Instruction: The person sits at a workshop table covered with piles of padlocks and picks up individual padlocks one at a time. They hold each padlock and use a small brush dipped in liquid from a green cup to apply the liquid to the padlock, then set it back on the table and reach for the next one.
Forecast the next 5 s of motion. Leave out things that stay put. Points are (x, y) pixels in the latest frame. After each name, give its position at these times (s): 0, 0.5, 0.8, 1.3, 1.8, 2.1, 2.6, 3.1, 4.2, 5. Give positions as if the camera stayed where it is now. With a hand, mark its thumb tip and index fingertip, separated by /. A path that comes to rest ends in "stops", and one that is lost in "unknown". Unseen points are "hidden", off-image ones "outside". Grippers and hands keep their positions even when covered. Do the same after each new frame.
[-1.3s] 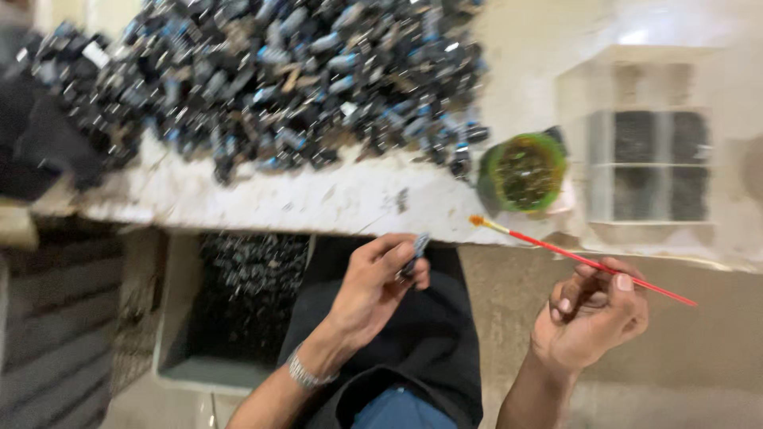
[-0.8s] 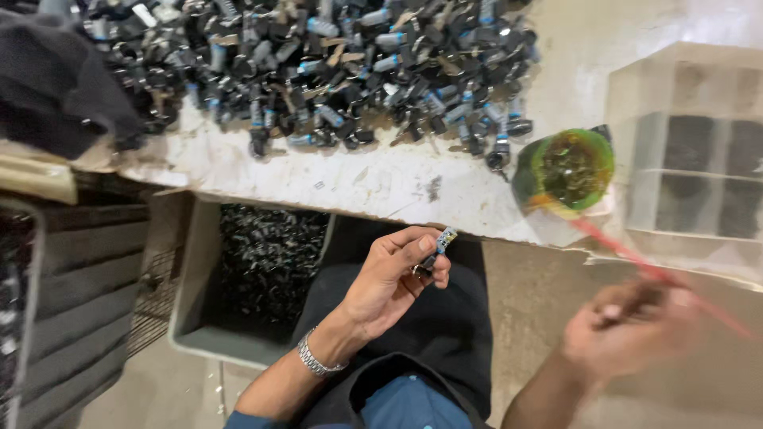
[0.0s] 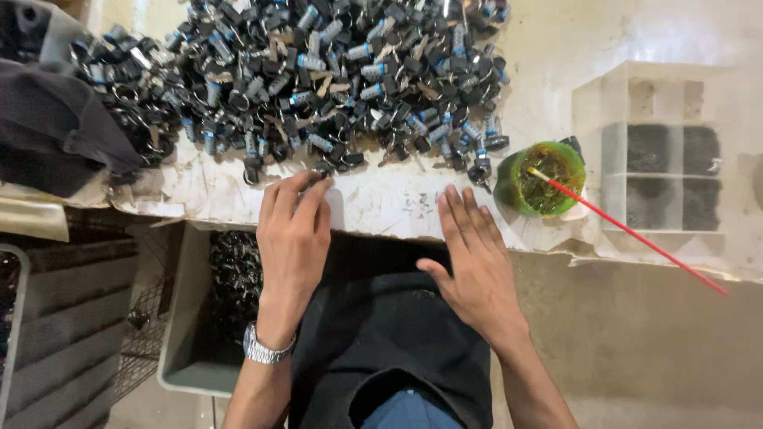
red-handled brush: (627, 230) (627, 230) (627, 230) (627, 230) (627, 230) (627, 230) (627, 230) (627, 230) (639, 268) (544, 271)
grey-blue lock cylinder with keys: (320, 174) (317, 188) (291, 215) (400, 251) (413, 254) (419, 252) (422, 255) (436, 269) (434, 253) (432, 245)
left hand: (316, 197)/(320, 170) (307, 202)/(299, 188) (297, 212)/(295, 198) (398, 259)/(397, 237) (412, 265)/(418, 242) (420, 266)/(417, 235) (423, 269)/(417, 243) (433, 284)/(429, 260) (432, 263)/(428, 242) (435, 260)/(425, 233)
right hand: (413, 261)/(441, 195) (447, 242)/(449, 201) (459, 245)/(466, 224) (464, 243)/(464, 234) (452, 226)/(455, 218) (456, 223)/(463, 221) (450, 257)/(453, 243) (450, 267)/(457, 261) (676, 294)/(647, 277) (598, 298)/(579, 285)

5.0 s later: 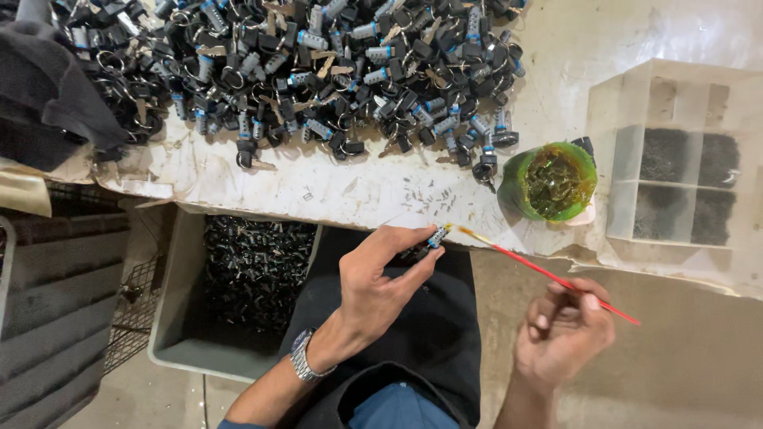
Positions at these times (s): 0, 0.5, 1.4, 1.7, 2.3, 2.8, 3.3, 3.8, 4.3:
red-handled brush: (546, 273) (617, 249) (617, 249) (617, 249) (617, 249) (550, 292) (621, 250) stops
grey-blue lock cylinder with keys: hidden hidden (351, 180) (428, 267) (437, 272) (432, 259) hidden hidden hidden
grey-blue lock cylinder with keys: (327, 132) (327, 132) (327, 132) (327, 132) (327, 132) (327, 132) (327, 132) (340, 186) (431, 270)
left hand: (435, 255)/(426, 227) (328, 228)/(317, 203) (356, 196)/(348, 166) (429, 283)/(424, 253) (437, 286)/(433, 259) (433, 275)/(424, 245) (332, 255)/(312, 234) (333, 195)/(326, 177) (426, 286)/(421, 259)
right hand: (598, 302)/(579, 288) (572, 251)/(559, 246) (450, 273)/(453, 267) (445, 270)/(450, 261) (591, 270)/(592, 256) (606, 312)/(577, 306) (601, 261)/(598, 250) (448, 252)/(468, 226) (457, 277)/(460, 268)

